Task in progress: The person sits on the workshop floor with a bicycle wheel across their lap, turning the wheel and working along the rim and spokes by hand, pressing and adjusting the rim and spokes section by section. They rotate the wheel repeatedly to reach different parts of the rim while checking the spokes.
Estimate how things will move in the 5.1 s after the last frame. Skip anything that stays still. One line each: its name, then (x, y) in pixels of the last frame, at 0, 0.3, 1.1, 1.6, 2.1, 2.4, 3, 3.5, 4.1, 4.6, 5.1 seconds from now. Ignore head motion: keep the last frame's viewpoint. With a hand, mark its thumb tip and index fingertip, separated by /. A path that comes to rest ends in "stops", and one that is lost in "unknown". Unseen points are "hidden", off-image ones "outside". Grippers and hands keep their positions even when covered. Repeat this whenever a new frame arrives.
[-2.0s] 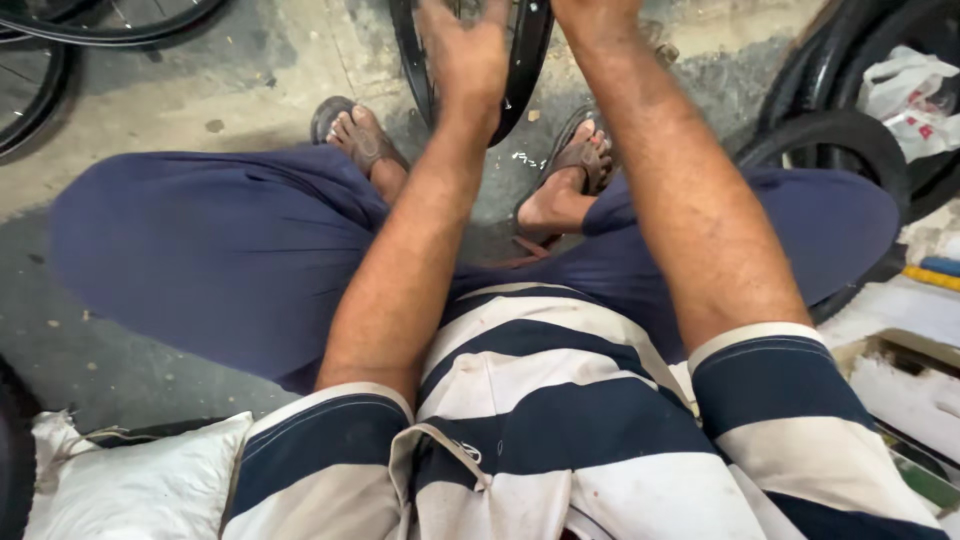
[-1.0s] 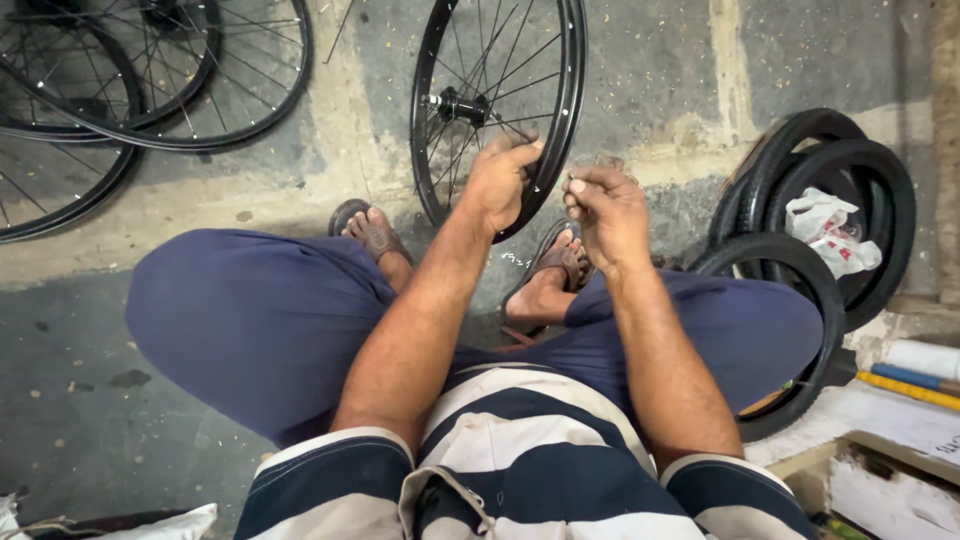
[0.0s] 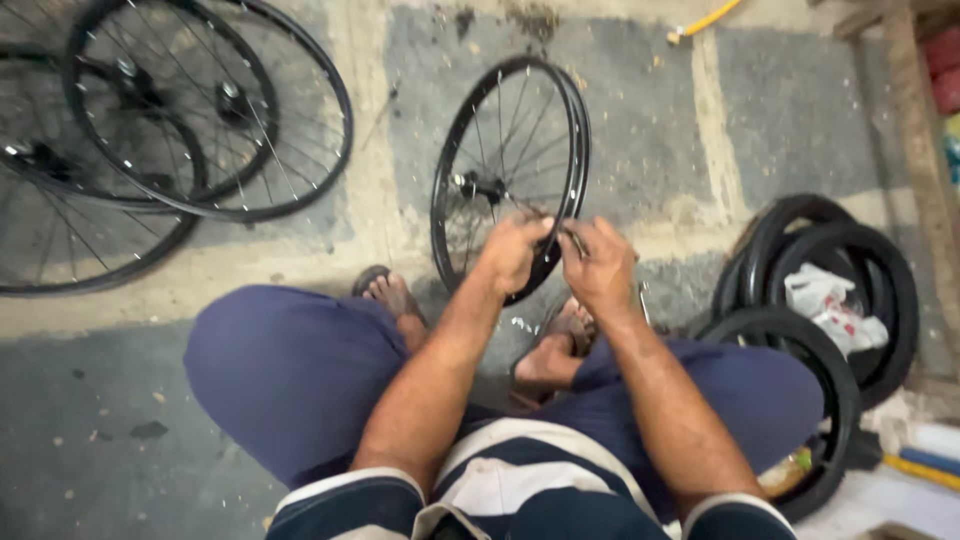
black spoked bicycle wheel: (510, 183) (506, 182) (511, 178) (510, 181) (512, 181) (516, 179) (518, 184) (515, 187) (513, 186) (492, 190) (499, 201)
left hand: (548, 220)/(552, 214) (547, 216)/(546, 207) (550, 218)/(547, 211) (555, 221)/(550, 216) (501, 208)/(480, 207) (506, 235)/(485, 217) (500, 232)/(458, 210) (498, 232)/(457, 213) (486, 217)/(465, 210) (452, 222)/(450, 217) (451, 232)/(450, 223)
right hand: (563, 233)/(569, 223) (558, 232)/(567, 220) (562, 232)/(569, 224) (576, 218)/(592, 214) (562, 188)/(576, 189) (565, 175)/(578, 180) (563, 182)/(575, 184) (557, 187)/(570, 190) (556, 190)/(570, 192) (553, 213)/(566, 215) (560, 236)/(575, 243)

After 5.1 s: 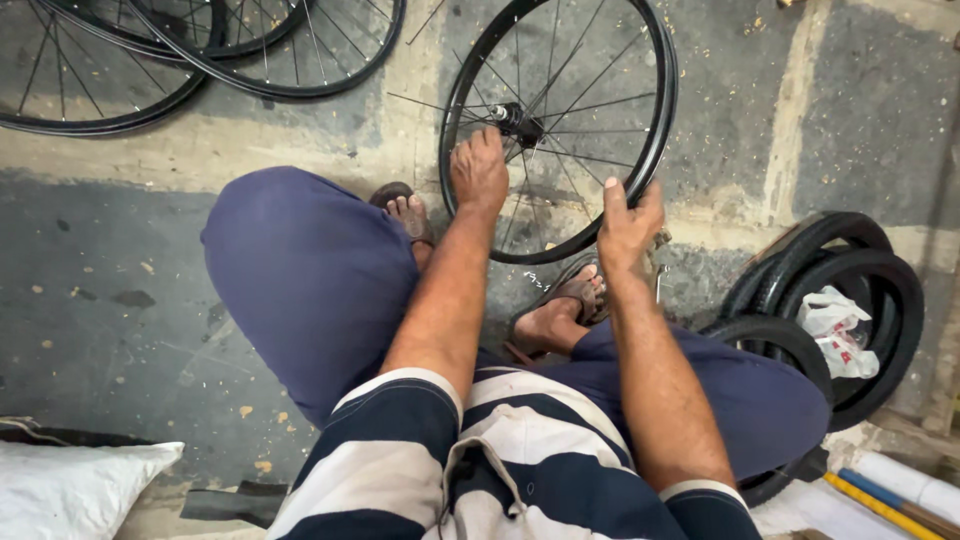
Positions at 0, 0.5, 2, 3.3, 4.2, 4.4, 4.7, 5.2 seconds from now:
black spoked bicycle wheel: (557, 123) (589, 149) (649, 155) (616, 134) stops
left hand: (490, 145)/(492, 134) (540, 157)/(542, 165) (544, 225)/(540, 208) (638, 180)/(630, 185) (633, 170)/(624, 178) stops
right hand: (615, 179)/(626, 190) (662, 184)/(669, 192) (717, 180)/(723, 196) (646, 250)/(643, 239) (666, 236)/(667, 225) (672, 225)/(670, 223) (662, 213)/(668, 205) (651, 199)/(664, 189)

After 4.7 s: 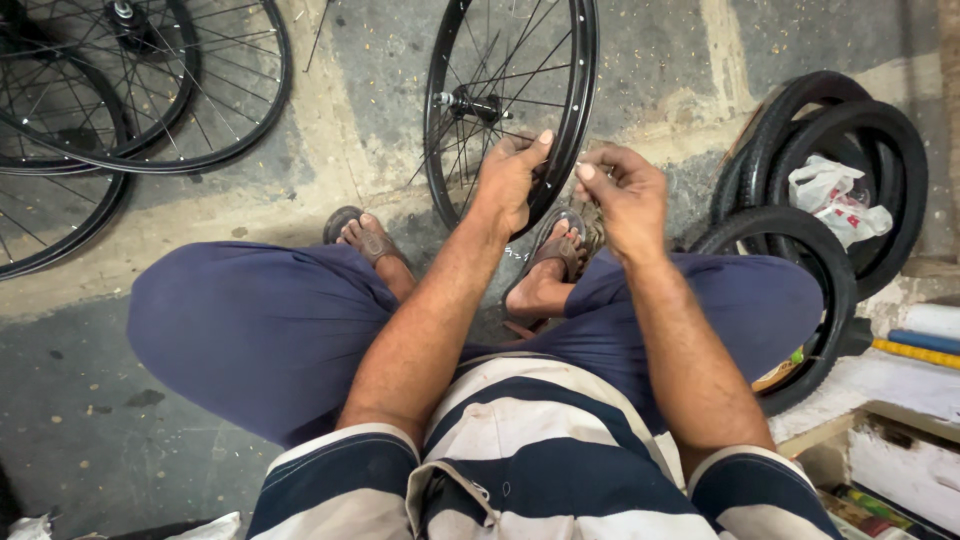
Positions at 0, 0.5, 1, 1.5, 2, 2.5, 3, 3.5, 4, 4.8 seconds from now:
left hand: (549, 133)/(545, 141) (550, 134)/(547, 140) (549, 132)/(545, 140) (544, 132)/(541, 140) (545, 132)/(543, 140) (545, 127)/(544, 136) (543, 129)/(541, 138) (543, 128)/(544, 137) (544, 129)/(543, 138) (532, 154)/(532, 158)
right hand: (583, 170)/(587, 159) (567, 159)/(575, 145) (564, 156)/(574, 142) (557, 153)/(567, 147) (560, 155)/(568, 144) (561, 150)/(571, 133) (561, 152)/(569, 136) (562, 151)/(569, 135) (561, 151)/(569, 137) (565, 107)/(581, 102)

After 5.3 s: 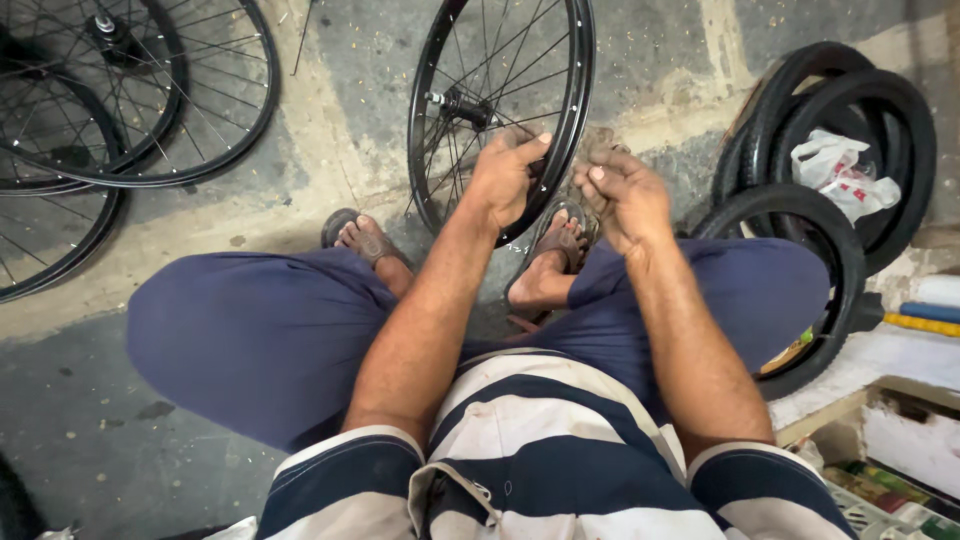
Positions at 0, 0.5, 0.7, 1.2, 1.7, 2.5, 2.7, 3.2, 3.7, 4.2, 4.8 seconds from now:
left hand: (548, 137)/(548, 138) (547, 134)/(548, 136) (547, 135)/(546, 136) (549, 136)/(546, 138) (547, 139)/(547, 132) (551, 139)/(548, 132) (549, 141)/(545, 131) (544, 132)/(540, 130) (525, 119)/(523, 114) (519, 120)/(521, 107) (545, 127)/(546, 121)
right hand: (597, 168)/(593, 155) (578, 169)/(578, 154) (567, 166)/(571, 152) (561, 162)/(568, 150) (564, 156)/(573, 142) (564, 163)/(578, 140) (566, 158)/(577, 148) (545, 192)/(556, 191) (509, 226)/(528, 219) (500, 229)/(506, 216) (558, 123)/(568, 126)

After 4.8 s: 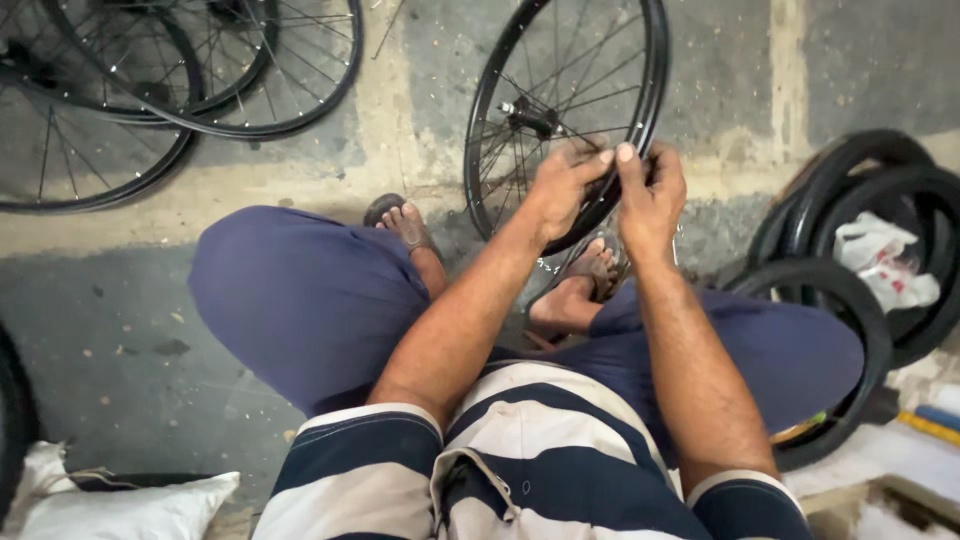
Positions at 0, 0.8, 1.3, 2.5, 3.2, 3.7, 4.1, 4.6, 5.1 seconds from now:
black spoked bicycle wheel: (564, 114) (538, 89) (532, 79) (537, 74) (553, 90) (559, 89) (552, 87) (563, 86) (562, 108)
left hand: (611, 153)/(611, 149) (492, 132)/(471, 126) (468, 122)/(456, 113) (486, 133)/(474, 124) (480, 146)/(476, 120) (558, 154)/(537, 160) (569, 152)/(544, 142) (589, 149)/(578, 145) (600, 147)/(598, 149)
right hand: (628, 151)/(635, 156) (572, 77)/(599, 81) (556, 53)/(582, 62) (569, 49)/(590, 63) (584, 71)/(609, 83) (610, 67)/(626, 80) (602, 60)/(617, 80) (633, 59)/(625, 85) (632, 177)/(627, 162)

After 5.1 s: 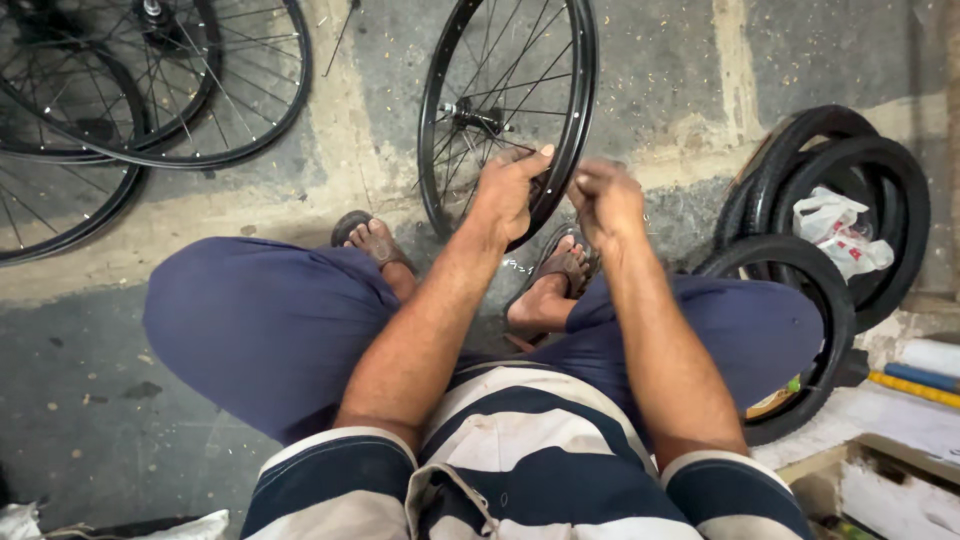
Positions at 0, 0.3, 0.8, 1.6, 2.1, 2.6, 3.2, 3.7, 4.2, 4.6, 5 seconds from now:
black spoked bicycle wheel: (507, 114) (502, 116) (497, 119) (498, 110) (495, 121) (487, 118) (486, 118) (485, 121) (485, 124) (485, 122) (494, 109)
left hand: (549, 149)/(548, 151) (540, 144)/(544, 148) (535, 142)/(538, 147) (538, 141)/(541, 148) (537, 152)/(534, 138) (542, 148)/(552, 143) (537, 143)/(547, 133) (537, 150)/(547, 146) (536, 145)/(543, 140) (516, 130)/(511, 126) (530, 160)/(534, 161)
right hand: (585, 175)/(579, 161) (584, 198)/(580, 189) (581, 178)/(576, 168) (552, 159)/(571, 133) (554, 156)/(568, 120) (555, 166)/(575, 111) (547, 176)/(573, 110) (548, 179)/(571, 112) (546, 177)/(571, 109) (545, 167)/(570, 109) (557, 133)/(579, 93)

